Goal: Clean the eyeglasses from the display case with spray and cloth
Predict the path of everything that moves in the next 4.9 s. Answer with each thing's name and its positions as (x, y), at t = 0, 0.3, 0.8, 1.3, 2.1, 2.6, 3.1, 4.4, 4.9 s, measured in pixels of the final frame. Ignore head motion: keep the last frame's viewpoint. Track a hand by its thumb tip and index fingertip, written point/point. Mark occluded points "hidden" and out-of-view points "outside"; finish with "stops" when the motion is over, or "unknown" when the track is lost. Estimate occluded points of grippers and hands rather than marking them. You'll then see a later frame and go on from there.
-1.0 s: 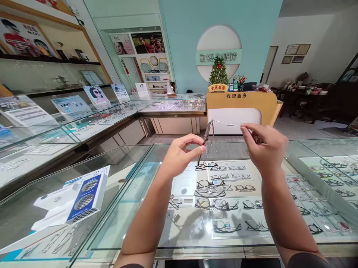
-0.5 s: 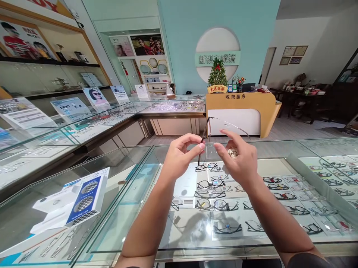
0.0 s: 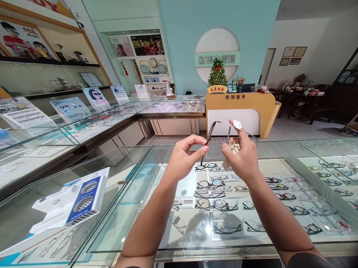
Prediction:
dark-rimmed eyeglasses: (208, 139) (197, 135) (211, 142) (215, 144) (226, 148) (223, 152) (207, 150) (213, 137) (212, 143)
cream cleaning cloth: (233, 150) (237, 155) (232, 159) (227, 159) (239, 178) (240, 184) (221, 179) (222, 158) (226, 164)
small white spray bottle: hidden hidden hidden hidden (185, 153) (190, 152) (193, 145) (184, 134) (180, 154)
left hand: (210, 149)/(206, 148) (200, 139)/(195, 140) (213, 150)/(209, 150) (210, 147)/(212, 145) (190, 153)/(189, 150) (192, 142)/(195, 162) (193, 133)/(194, 153) (186, 136)/(187, 138) (180, 159)/(181, 154)
right hand: (224, 145)/(228, 122) (226, 143)/(221, 140) (215, 156)/(215, 145) (212, 156)/(210, 152) (224, 152)/(227, 165) (221, 155)/(225, 172) (206, 151)/(201, 162) (215, 136)/(205, 136) (215, 140)/(206, 147)

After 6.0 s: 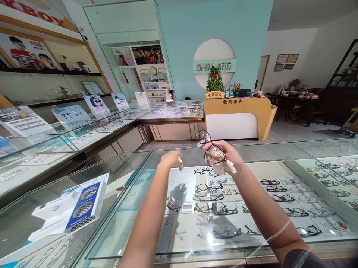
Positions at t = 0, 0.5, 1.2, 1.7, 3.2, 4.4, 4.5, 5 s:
dark-rimmed eyeglasses: (210, 146) (207, 150) (204, 148) (198, 149) (210, 164) (211, 165) stops
cream cleaning cloth: (224, 165) (225, 169) (221, 167) (214, 148) (193, 151) (195, 151) (196, 146) (199, 147)
left hand: (180, 165)/(181, 158) (205, 155)/(199, 131) (200, 150)/(196, 133) (196, 152)/(193, 134) (208, 166)/(207, 153) (210, 164)/(208, 143) (210, 164)/(209, 140) (211, 165)/(205, 134)
right hand: (212, 141)/(204, 149) (210, 145)/(203, 155) (209, 139)/(203, 152) (219, 137)/(218, 136) (209, 163)/(193, 162) (215, 161)/(197, 160) (214, 159)/(196, 155) (215, 155)/(198, 156)

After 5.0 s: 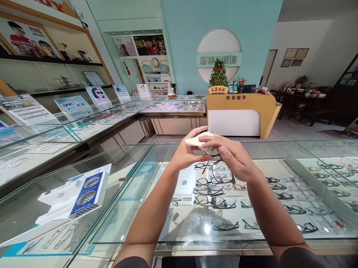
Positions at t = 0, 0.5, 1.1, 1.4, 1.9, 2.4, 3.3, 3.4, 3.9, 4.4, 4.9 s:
dark-rimmed eyeglasses: (215, 159) (213, 160) (220, 174) (221, 182) (217, 155) (215, 146) (212, 145) stops
cream cleaning cloth: (202, 141) (227, 144) (226, 144) (222, 142) (204, 124) (190, 122) (200, 138) (195, 139) (192, 145) (191, 144) (200, 148)
left hand: (213, 160)/(208, 128) (207, 163)/(205, 138) (215, 174)/(218, 151) (214, 183)/(223, 156) (213, 157)/(213, 134) (197, 137)/(196, 124) (199, 133)/(196, 141) (202, 133)/(193, 143) (197, 131)/(192, 135) (188, 130)/(188, 131) (201, 134)/(198, 139)
right hand: (218, 150)/(201, 150) (232, 132)/(229, 130) (228, 134)/(224, 131) (226, 135)/(215, 134) (225, 136)/(226, 143) (215, 143)/(216, 148) (212, 142)/(213, 147) (210, 143)/(212, 148) (211, 140)/(212, 146) (213, 139)/(213, 146) (210, 142)/(212, 148)

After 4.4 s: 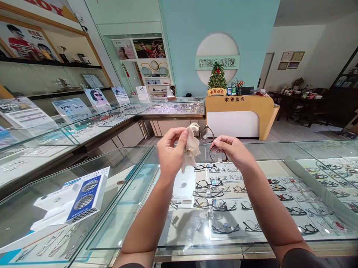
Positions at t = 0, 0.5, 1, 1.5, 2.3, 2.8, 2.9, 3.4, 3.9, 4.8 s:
dark-rimmed eyeglasses: (213, 144) (211, 145) (212, 146) (213, 146) (215, 141) (215, 140) (217, 139) (216, 137) (216, 137) (212, 136)
cream cleaning cloth: (191, 146) (200, 150) (194, 155) (197, 161) (207, 162) (214, 157) (211, 163) (215, 166) (214, 157) (210, 153)
left hand: (188, 131)/(188, 133) (201, 136)/(198, 141) (203, 138)/(199, 139) (195, 137)/(202, 138) (209, 151)/(208, 148) (219, 150)/(203, 147) (219, 148)/(200, 147) (218, 146)/(211, 154) (219, 149)/(219, 150) (214, 145)/(215, 153)

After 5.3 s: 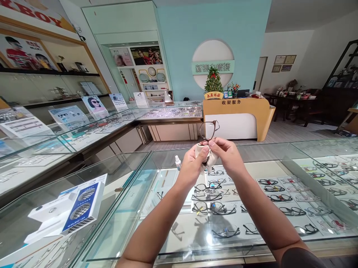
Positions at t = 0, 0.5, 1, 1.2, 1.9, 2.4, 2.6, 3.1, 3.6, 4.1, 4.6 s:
dark-rimmed eyeglasses: (209, 141) (211, 140) (209, 142) (210, 141) (210, 143) (210, 142) (209, 143) (216, 138) (202, 153) stops
cream cleaning cloth: (207, 156) (211, 159) (207, 157) (209, 159) (206, 158) (206, 157) (207, 158) (203, 150) (197, 146) (197, 146) (200, 146)
left hand: (209, 146)/(209, 146) (211, 157)/(214, 157) (211, 148)/(212, 150) (208, 149)/(212, 156) (207, 149)/(212, 147) (215, 152)/(214, 148) (208, 148)/(212, 148) (194, 138)/(203, 140) (192, 137)/(199, 149) (203, 149)/(203, 147) (196, 139)/(200, 146)
right hand: (209, 141)/(209, 150) (213, 138)/(211, 144) (210, 142)/(204, 150) (212, 139)/(206, 146) (212, 140)/(206, 149) (213, 140)/(205, 145) (212, 141)/(203, 147) (219, 133)/(213, 141) (200, 150)/(198, 160) (202, 150)/(201, 161) (200, 150)/(198, 160)

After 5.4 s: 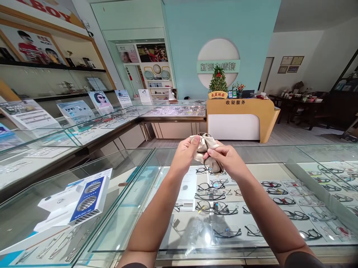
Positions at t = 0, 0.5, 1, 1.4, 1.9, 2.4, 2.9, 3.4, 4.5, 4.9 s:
dark-rimmed eyeglasses: (208, 153) (221, 140) (221, 145) (220, 153) (211, 137) (208, 133) (211, 132) stops
cream cleaning cloth: (205, 148) (196, 142) (178, 140) (179, 142) (181, 145) (181, 145) (183, 144) (184, 143) (187, 146) (187, 145)
left hand: (201, 136)/(204, 145) (185, 128)/(190, 129) (187, 133)/(192, 137) (215, 163)/(209, 135) (205, 145)/(190, 127) (204, 140)/(189, 127) (205, 141)/(193, 127) (207, 140)/(194, 127) (208, 142)/(192, 130) (207, 142)/(191, 130)
right hand: (207, 149)/(203, 158) (224, 134)/(218, 142) (222, 139)/(218, 151) (220, 149)/(220, 162) (224, 145)/(228, 131) (220, 143)/(228, 131) (222, 141)/(229, 129) stops

